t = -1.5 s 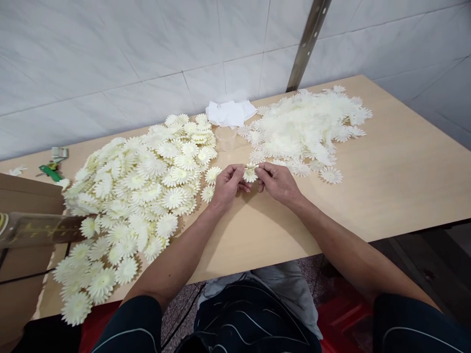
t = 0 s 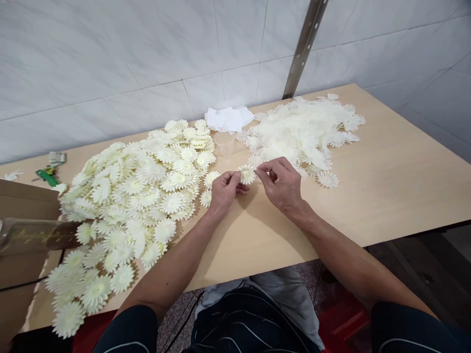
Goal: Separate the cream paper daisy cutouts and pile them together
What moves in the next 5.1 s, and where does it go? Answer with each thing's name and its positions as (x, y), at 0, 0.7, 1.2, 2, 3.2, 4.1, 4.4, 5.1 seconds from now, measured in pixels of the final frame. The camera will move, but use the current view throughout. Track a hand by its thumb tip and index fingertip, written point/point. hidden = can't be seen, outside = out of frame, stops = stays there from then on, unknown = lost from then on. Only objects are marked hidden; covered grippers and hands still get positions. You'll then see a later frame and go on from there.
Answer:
cream paper daisy cutout stack: (247, 175) (247, 179) (248, 178) (270, 159) (311, 152) (269, 159) (268, 164) (263, 167)
left hand: (246, 167)/(242, 177) (249, 168)/(244, 181) (248, 166)/(244, 180) (251, 172)/(250, 176) (276, 167)/(277, 176) (270, 149)/(264, 155) (270, 155)/(263, 160) (263, 160)/(261, 164)
right hand: (255, 168)/(256, 170) (248, 175)/(249, 180) (250, 172)/(251, 180) (262, 157)/(263, 160) (316, 127)/(309, 148) (272, 158)/(274, 157) (266, 159)/(273, 163) (265, 163)/(267, 169)

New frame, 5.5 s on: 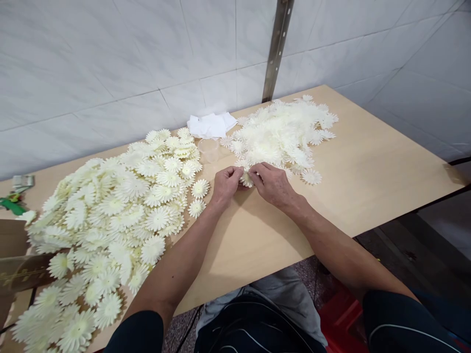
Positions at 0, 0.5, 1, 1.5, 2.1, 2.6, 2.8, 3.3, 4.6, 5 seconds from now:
cream paper daisy cutout stack: (247, 176) (246, 171) (250, 173) (250, 171) (247, 170) (250, 173) (250, 171) (249, 171) (267, 159) (280, 153)
cream paper daisy cutout: hidden hidden hidden hidden hidden hidden hidden hidden (249, 168) (251, 177)
right hand: (250, 172)/(249, 177) (248, 168)/(255, 171) (251, 169)/(249, 171) (255, 168)/(252, 173) (248, 170)/(249, 169) (250, 171)/(251, 174) (253, 170)/(250, 173) (254, 168)/(250, 173) (264, 154)/(267, 160) (274, 150)/(277, 155)

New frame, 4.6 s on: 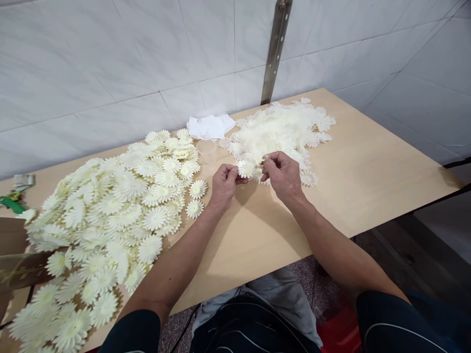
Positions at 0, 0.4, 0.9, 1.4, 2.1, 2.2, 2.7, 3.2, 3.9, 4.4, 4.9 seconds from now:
cream paper daisy cutout stack: (264, 161) (276, 155) (253, 167) (243, 173) (243, 174) (244, 174) (242, 172) (244, 172) (257, 163) (272, 159) (280, 155)
cream paper daisy cutout: (246, 169) (248, 178) (231, 190) (233, 193) stops
left hand: (242, 161)/(236, 170) (245, 171)/(237, 177) (232, 173)/(231, 178) (244, 163)/(239, 169) (245, 164)/(237, 172) (247, 164)/(238, 171) (242, 163)/(234, 170) (245, 168)/(237, 174) (245, 175)/(241, 173) stops
right hand: (260, 156)/(264, 162) (270, 152)/(273, 157) (252, 167)/(253, 171) (249, 169)/(249, 160) (245, 173)/(238, 173) (245, 173)/(246, 182) (251, 165)/(249, 159) (240, 176)/(235, 163) (257, 157)/(254, 166) (258, 158)/(267, 155) (268, 148)/(273, 168)

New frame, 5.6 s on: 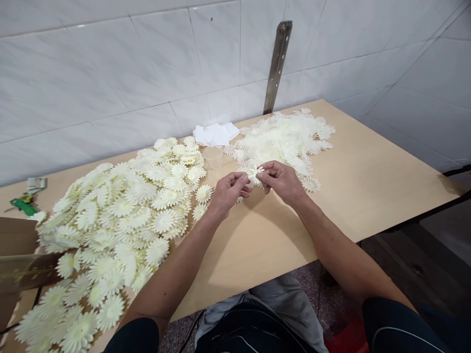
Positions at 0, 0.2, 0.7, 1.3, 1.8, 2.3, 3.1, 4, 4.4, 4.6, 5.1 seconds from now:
cream paper daisy cutout stack: (254, 176) (250, 178) (248, 182) (252, 181) (249, 182) (249, 180) (255, 181) (251, 186) (244, 182) (244, 182) (249, 182)
left hand: (253, 173)/(248, 177) (249, 165)/(246, 177) (245, 177)/(241, 176) (251, 172)/(244, 176) (248, 175)/(244, 183) (243, 178)/(242, 184) (239, 169)/(239, 175) (253, 178)/(247, 182) (244, 172)/(238, 177) (245, 174)/(240, 179) (251, 178)/(244, 176)
right hand: (253, 174)/(258, 172) (247, 179)/(256, 179) (255, 171)/(257, 187) (247, 173)/(258, 183) (252, 169)/(257, 189) (237, 195)/(252, 190) (251, 170)/(268, 186) (241, 183)/(263, 190) (244, 186)/(250, 191) (244, 185)/(251, 188) (243, 182)/(257, 190)

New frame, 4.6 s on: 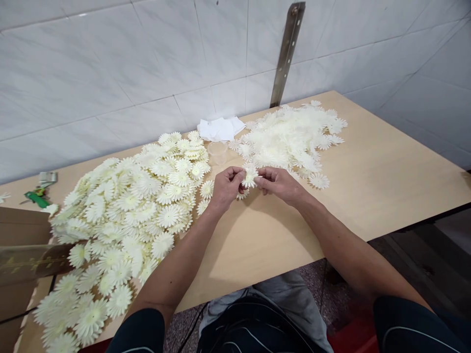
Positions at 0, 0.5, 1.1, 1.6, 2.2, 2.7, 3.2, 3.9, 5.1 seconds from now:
cream paper daisy cutout stack: (249, 177) (254, 178) (249, 179) (237, 171) (239, 174) (254, 191) (253, 190) (255, 183) (264, 128)
thin white daisy cutout: hidden hidden hidden (261, 177) (265, 173) (260, 172) (273, 166) hidden hidden
left hand: (251, 169)/(245, 174) (257, 173)/(249, 172) (249, 170)/(243, 174) (240, 163)/(232, 170) (243, 166)/(233, 172) (263, 180)/(252, 178) (263, 179)/(250, 187) (268, 169)/(253, 181) (265, 123)/(262, 129)
right hand: (249, 180)/(257, 184) (249, 177)/(263, 186) (252, 183)/(262, 188) (257, 176)/(268, 183) (266, 160)/(273, 180) (261, 162)/(276, 182) (271, 153)/(278, 173) (271, 155)/(269, 162) (261, 121)/(281, 136)

